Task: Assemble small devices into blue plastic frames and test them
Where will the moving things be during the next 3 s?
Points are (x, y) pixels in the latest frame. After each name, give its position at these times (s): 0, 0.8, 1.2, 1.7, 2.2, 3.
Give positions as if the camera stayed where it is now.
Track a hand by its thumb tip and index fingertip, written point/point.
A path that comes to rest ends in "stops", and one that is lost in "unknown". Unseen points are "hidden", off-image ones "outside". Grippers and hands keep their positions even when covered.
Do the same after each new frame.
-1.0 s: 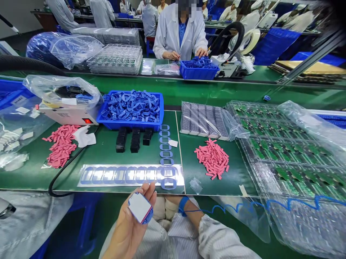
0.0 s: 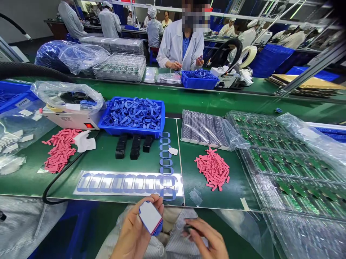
blue plastic frame with white panel: (150, 219) (174, 222) (171, 212) (168, 206) (170, 208) (186, 212)
small green circuit board: (189, 229) (182, 197) (194, 202) (174, 207) (178, 210) (188, 217)
right hand: (191, 228)/(185, 220) (192, 210)/(186, 194) (197, 213)/(192, 183) (183, 221)/(175, 195) (185, 220)/(176, 200) (185, 220)/(188, 208)

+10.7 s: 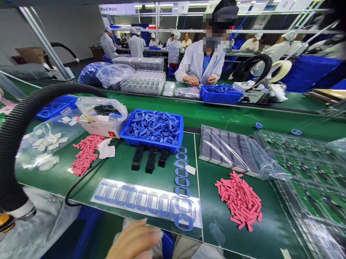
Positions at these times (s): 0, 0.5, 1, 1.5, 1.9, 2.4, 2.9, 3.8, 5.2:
small stack of black lenses: (136, 163) (136, 163) (136, 163) (136, 163) (135, 164) (133, 165) (165, 174) (161, 169) (165, 171)

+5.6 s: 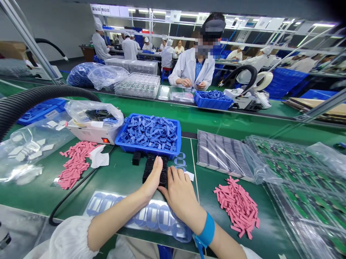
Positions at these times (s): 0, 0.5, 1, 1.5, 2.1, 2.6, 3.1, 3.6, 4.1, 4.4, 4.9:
small stack of black lenses: (136, 158) (136, 158) (136, 158) (136, 158) (136, 158) (136, 158) (137, 158) (136, 160) (134, 162) (137, 171) (163, 196)
right hand: (160, 185)/(167, 169) (162, 183)/(168, 168) (167, 195)/(172, 177) (169, 242)/(170, 207) (177, 228)/(177, 202) (177, 231)/(176, 207) (177, 233)/(177, 211) (178, 233)/(177, 211) (178, 235)/(177, 212) (182, 225)/(181, 203) (173, 191)/(169, 190)

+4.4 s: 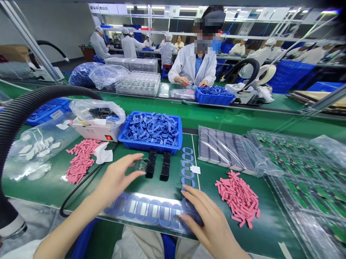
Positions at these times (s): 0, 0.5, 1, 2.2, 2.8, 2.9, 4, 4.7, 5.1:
small stack of black lenses: (141, 165) (165, 189) (163, 186) (163, 189) (164, 185) stops
single dark lens: hidden hidden hidden (156, 177) (155, 179) (155, 180) outside outside outside
left hand: (145, 172)/(143, 156) (164, 192)/(169, 181) (161, 188)/(161, 174) (154, 180)/(158, 176) (150, 181)/(152, 177) (149, 182)/(152, 180) outside outside/(234, 254) outside/(235, 253)
right hand: (184, 215)/(183, 195) (175, 184)/(172, 183) (172, 180)/(170, 182) (172, 185)/(173, 177) (166, 191)/(170, 180) (166, 191)/(169, 180) outside/(205, 250) (240, 255)/outside (236, 251)/outside

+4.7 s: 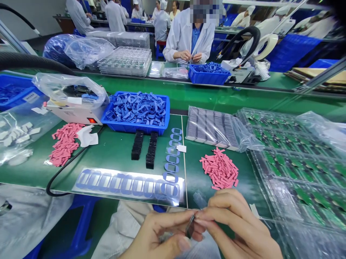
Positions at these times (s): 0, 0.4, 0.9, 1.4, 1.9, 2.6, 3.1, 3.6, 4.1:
single dark lens: (190, 225) (191, 227) (174, 210) (167, 209) (172, 221) (174, 228) (176, 227) (174, 206) (176, 196)
left hand: (190, 242)/(199, 213) (191, 245)/(200, 213) (178, 222)/(176, 201) (168, 217)/(169, 199) (172, 231)/(181, 210) (174, 241)/(184, 213) (176, 242)/(187, 212) (173, 211)/(176, 198) (182, 214)/(174, 170)
right hand: (204, 213)/(201, 220) (201, 211)/(201, 222) (209, 221)/(210, 228) (201, 208)/(196, 199) (170, 227)/(163, 213) (188, 212)/(187, 222) (190, 210)/(186, 220) (204, 222)/(202, 226) (198, 199)/(198, 192)

